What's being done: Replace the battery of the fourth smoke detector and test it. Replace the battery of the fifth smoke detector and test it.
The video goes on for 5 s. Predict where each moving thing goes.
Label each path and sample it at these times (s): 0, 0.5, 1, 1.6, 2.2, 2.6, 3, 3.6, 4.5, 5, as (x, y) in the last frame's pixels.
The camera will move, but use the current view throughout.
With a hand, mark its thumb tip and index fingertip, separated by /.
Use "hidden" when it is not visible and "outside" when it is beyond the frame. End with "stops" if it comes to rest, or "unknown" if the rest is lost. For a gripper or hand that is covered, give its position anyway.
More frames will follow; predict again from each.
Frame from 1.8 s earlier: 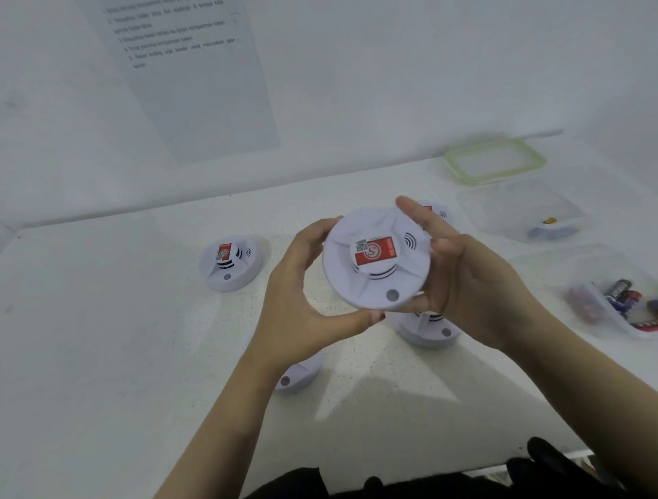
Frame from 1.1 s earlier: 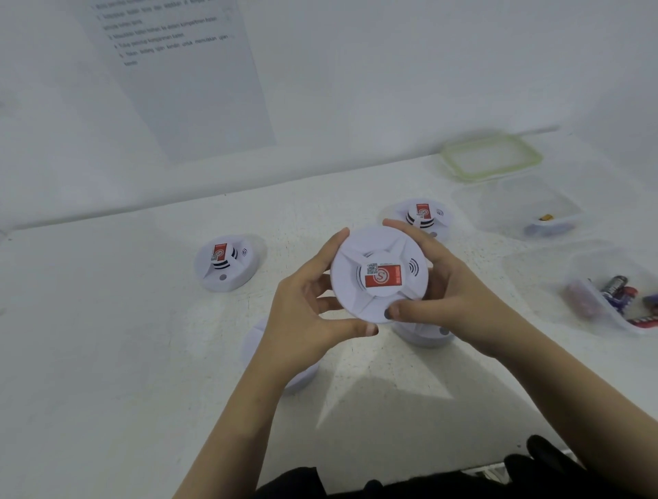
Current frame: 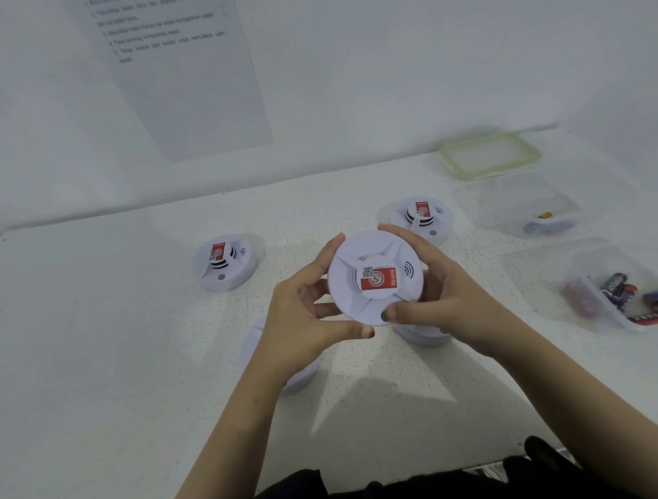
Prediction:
round white smoke detector: (375, 278) (367, 281) (368, 283) (363, 283) (360, 284) (359, 283) (354, 277) (336, 246) (322, 231) (322, 231)
round white smoke detector: (224, 261) (224, 261) (224, 261) (224, 261) (224, 261) (224, 261) (224, 261) (224, 261) (224, 261) (236, 250)
left hand: (370, 335)/(351, 242) (362, 335)/(345, 245) (358, 335)/(344, 248) (351, 332)/(339, 249) (352, 333)/(335, 251) (352, 333)/(336, 251) (352, 329)/(333, 248) (340, 297)/(320, 218) (307, 270)/(292, 218) (267, 263)/(241, 219)
right hand: (385, 313)/(376, 232) (388, 306)/(375, 235) (395, 302)/(378, 239) (391, 304)/(372, 243) (390, 304)/(371, 244) (390, 302)/(370, 243) (389, 295)/(372, 238) (372, 289)/(355, 211) (345, 266)/(338, 215) (335, 266)/(332, 209)

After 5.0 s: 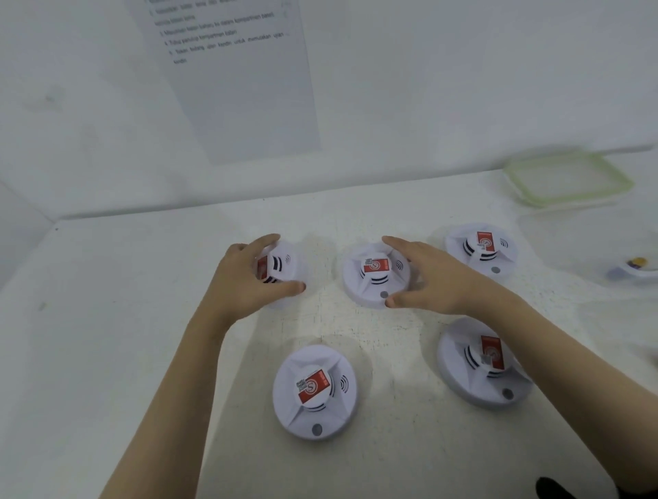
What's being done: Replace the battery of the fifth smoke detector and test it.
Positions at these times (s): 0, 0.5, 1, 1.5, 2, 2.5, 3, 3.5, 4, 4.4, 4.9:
round white smoke detector: (276, 271) (376, 264) (400, 289) (405, 310) (404, 320) (401, 322) (393, 337) (412, 386) (421, 423) (437, 438) outside
white mounting plate: hidden (385, 253) (401, 281) (407, 304) (405, 314) (400, 316) (393, 331) (411, 377) (420, 411) (434, 429) outside
left hand: (308, 290)/(283, 236) (387, 288)/(346, 231) (397, 331)/(367, 251) (412, 366)/(390, 263) (406, 375)/(387, 273) (407, 377)/(386, 275) (416, 398)/(385, 278) (434, 442)/(399, 313) (443, 492)/(402, 335) outside/(421, 371) outside/(433, 427)
right hand: (381, 300)/(381, 233) (415, 255)/(393, 223) (416, 302)/(407, 252) (405, 350)/(386, 266) (409, 357)/(377, 279) (409, 359)/(368, 283) (400, 383)/(358, 294) (418, 428)/(365, 340) (428, 469)/(366, 374) (441, 490)/(406, 387) outside/(413, 447)

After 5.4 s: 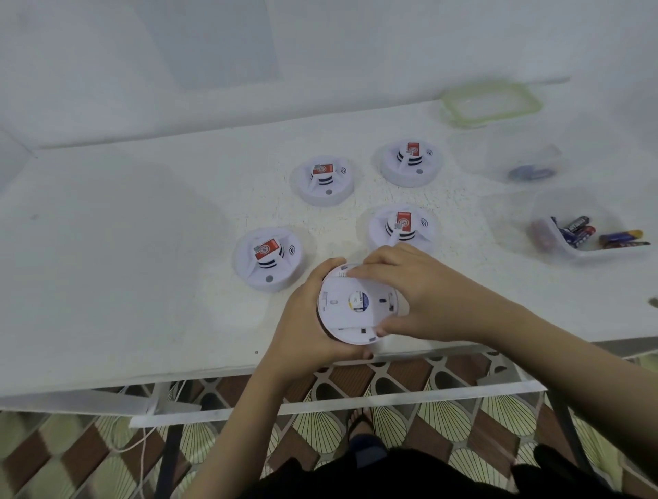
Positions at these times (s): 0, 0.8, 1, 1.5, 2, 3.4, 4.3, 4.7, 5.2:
left hand: (379, 348)/(351, 262) (371, 339)/(356, 262) (371, 339)/(355, 262) (367, 337)/(356, 268) (365, 337)/(347, 266) (370, 341)/(352, 252) (381, 339)/(365, 271) (378, 339)/(368, 273) (381, 337)/(363, 266)
right hand: (371, 327)/(342, 266) (365, 328)/(334, 268) (362, 332)/(332, 273) (359, 334)/(336, 277) (347, 325)/(325, 270) (373, 330)/(346, 262) (369, 333)/(339, 271) (375, 327)/(334, 273) (373, 321)/(363, 271)

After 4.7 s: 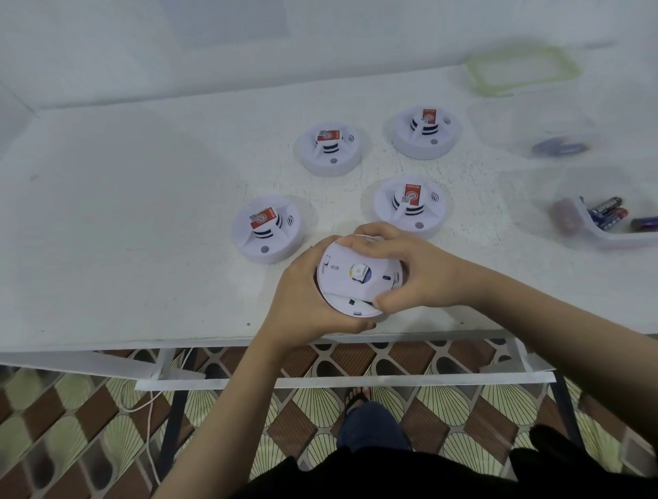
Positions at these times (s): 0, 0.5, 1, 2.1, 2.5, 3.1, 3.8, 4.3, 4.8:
round white smoke detector: (359, 277) (360, 274) (353, 265) (525, 254) (559, 218) (508, 194) (567, 177) (609, 162) (624, 160)
white mounting plate: (360, 273) (361, 270) (425, 265) (445, 290) (451, 299) stops
blue and yellow battery: hidden hidden (373, 266) (522, 256) (550, 236) (521, 218) (556, 208) (601, 179) (606, 176)
blue and yellow battery: hidden hidden (363, 264) (521, 254) (553, 227) (513, 206) (558, 193) (596, 173) (606, 171)
left hand: (375, 318)/(368, 246) (379, 316)/(363, 239) (385, 308)/(349, 231) (540, 326)/(507, 179) (560, 275)/(596, 160) (518, 237)/(514, 149) (582, 219)/(588, 129) (629, 205)/(591, 118) outside/(606, 120)
right hand: (373, 305)/(331, 246) (370, 299)/(363, 246) (437, 297)/(425, 242) (586, 272)/(575, 229) (588, 236)/(612, 201) (530, 199)/(565, 164) (592, 181)/(617, 153) outside outside

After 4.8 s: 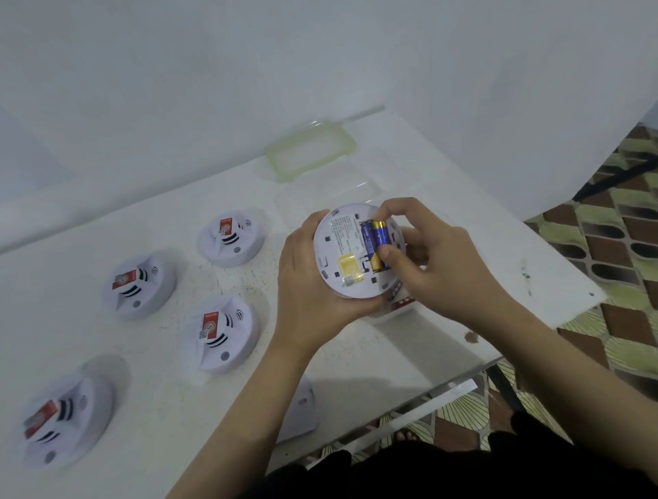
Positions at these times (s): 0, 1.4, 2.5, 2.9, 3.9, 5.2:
round white smoke detector: (359, 251) (374, 251) (312, 230) (304, 203) (297, 196) (324, 212)
blue and yellow battery: (382, 242) (420, 259) stops
blue and yellow battery: (370, 246) (382, 245) (398, 257) (406, 279) stops
blue and yellow battery: (346, 214) (346, 214) (346, 214) (346, 214) (346, 168) (343, 203)
left hand: (391, 282)/(338, 217) (399, 279)/(356, 214) (349, 258)/(287, 202) (344, 229)/(262, 177) (330, 216)/(268, 176) (358, 237)/(301, 166)
right hand: (380, 246)/(376, 220) (399, 268)/(382, 216) (417, 239)/(403, 244) (359, 183)/(346, 190) (357, 157)/(350, 147) (348, 191)/(328, 168)

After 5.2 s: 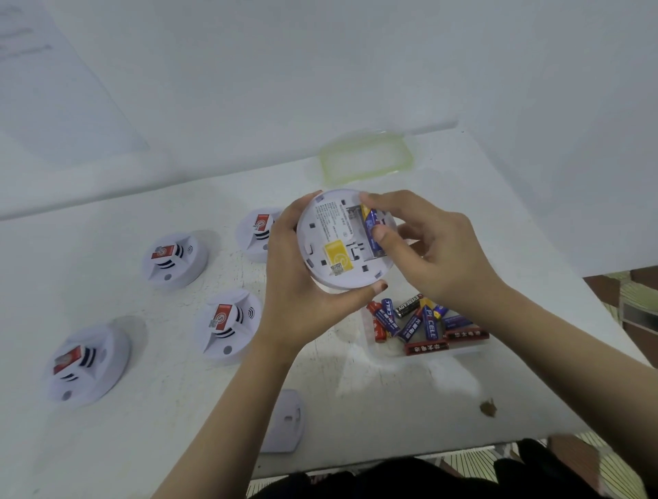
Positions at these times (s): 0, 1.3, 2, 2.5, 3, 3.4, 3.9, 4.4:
round white smoke detector: (347, 239) (308, 217) (306, 221) (318, 231) (332, 263) (335, 312) (267, 368) (177, 432)
white mounting plate: (281, 422) (281, 422) (281, 422) (281, 422) (281, 422) (281, 422) (281, 422) (267, 419)
blue and yellow battery: (373, 230) (330, 207) (328, 211) (342, 218) (361, 249) (361, 299) (297, 351) (206, 420)
blue and yellow battery: (395, 240) (395, 240) (375, 190) (343, 244) (350, 273) (348, 325) (271, 375) (172, 446)
left hand: (380, 271)/(330, 188) (342, 248)/(276, 191) (340, 250)/(273, 194) (352, 263)/(285, 208) (367, 302)/(298, 225) (369, 354)/(298, 269) (306, 414)/(237, 311) (206, 487)/(157, 383)
right hand: (379, 220)/(362, 192) (391, 223)/(382, 217) (387, 187)/(383, 181) (347, 255)/(344, 245) (356, 279)/(348, 200) (351, 333)/(348, 257) (294, 362)/(275, 309) (250, 478)/(252, 379)

